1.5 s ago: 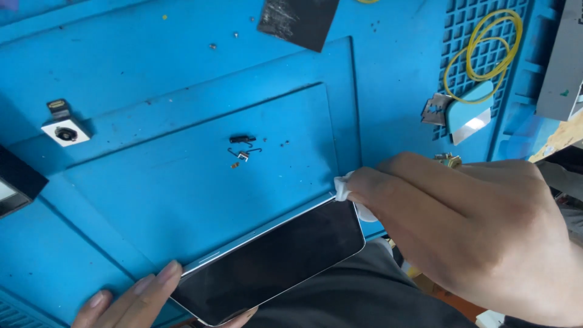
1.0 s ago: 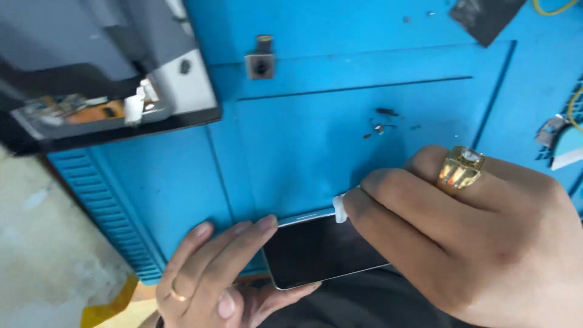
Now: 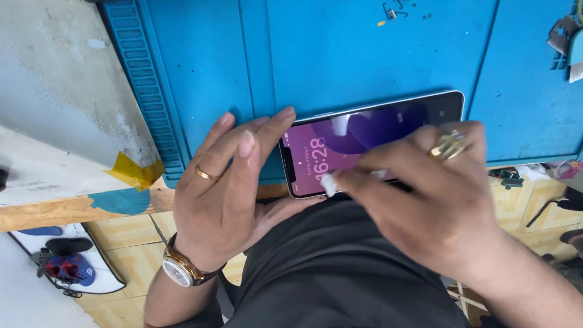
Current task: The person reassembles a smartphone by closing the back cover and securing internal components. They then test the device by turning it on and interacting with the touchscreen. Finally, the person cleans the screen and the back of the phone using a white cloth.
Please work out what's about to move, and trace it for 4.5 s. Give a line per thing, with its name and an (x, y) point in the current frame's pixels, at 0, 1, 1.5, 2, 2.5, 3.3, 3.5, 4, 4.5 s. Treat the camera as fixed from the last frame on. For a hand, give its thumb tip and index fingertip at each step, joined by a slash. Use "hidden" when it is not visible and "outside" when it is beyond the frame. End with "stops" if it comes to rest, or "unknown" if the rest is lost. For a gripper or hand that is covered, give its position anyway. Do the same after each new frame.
white smartphone: (373, 146) (374, 148) (353, 168) (357, 167) (384, 141) (379, 133) (386, 133) stops
small white cloth: (331, 184) (460, 117) (469, 144) (427, 151) (443, 152) (473, 153) (521, 262) (393, 312) (409, 259)
left hand: (320, 195)/(254, 139) (341, 180)/(310, 107) (324, 194)/(292, 123) (298, 168)/(291, 131) (317, 175)/(295, 118) (354, 210)/(317, 143) (378, 260)/(344, 199) (409, 293)/(457, 305) (413, 254)/(440, 254)
right hand: (355, 162)/(336, 175) (465, 116)/(462, 119) (488, 141)/(476, 132) (450, 149)/(440, 144) (312, 140)/(308, 155) (494, 152)/(488, 163) (538, 269)/(526, 253) (404, 300)/(386, 309) (427, 262)/(417, 256)

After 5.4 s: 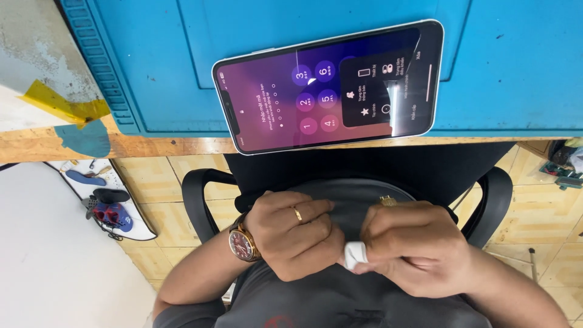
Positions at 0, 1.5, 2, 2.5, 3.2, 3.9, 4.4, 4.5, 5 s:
white smartphone: (328, 88) (328, 88) (325, 91) (341, 199) (385, 234) (387, 226) (388, 246) (382, 255) (379, 274)
small white cloth: (355, 255) (438, 209) (582, 237) (344, 301) (337, 279) (387, 222) (411, 254) (419, 270) (427, 276)
left hand: (352, 242)/(326, 232) (421, 179)/(411, 31) (417, 160)/(352, 22) (244, 222)/(390, 187) (338, 228)/(377, 259) (351, 200)/(408, 232) outside/(422, 232) (400, 303)/(415, 236) (406, 322)/(419, 252)
right hand: (358, 261)/(361, 259) (445, 221)/(441, 204) outside/(579, 229) (378, 294)/(369, 310) (400, 286)/(375, 262) (401, 237)/(387, 231) (428, 265)/(421, 253) (424, 275)/(411, 268) (439, 296)/(430, 265)

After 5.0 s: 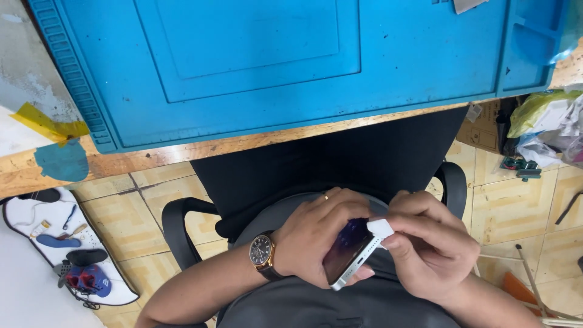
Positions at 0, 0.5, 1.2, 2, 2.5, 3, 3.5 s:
white smartphone: (351, 251) (335, 279) (346, 227) (333, 245) (377, 230) (434, 210) (387, 214)
small white cloth: (379, 229) (342, 200) (377, 225) (561, 136) hidden hidden hidden
left hand: (371, 275)/(371, 213) (355, 298)/(367, 255) (377, 238)/(378, 171) (346, 245)/(335, 206) unknown
right hand: (389, 240)/(381, 220) (355, 210)/(343, 202) (393, 238)/(377, 218) (576, 123)/(542, 136) outside/(428, 262) (522, 255)/(479, 239) (430, 201)/(402, 193)

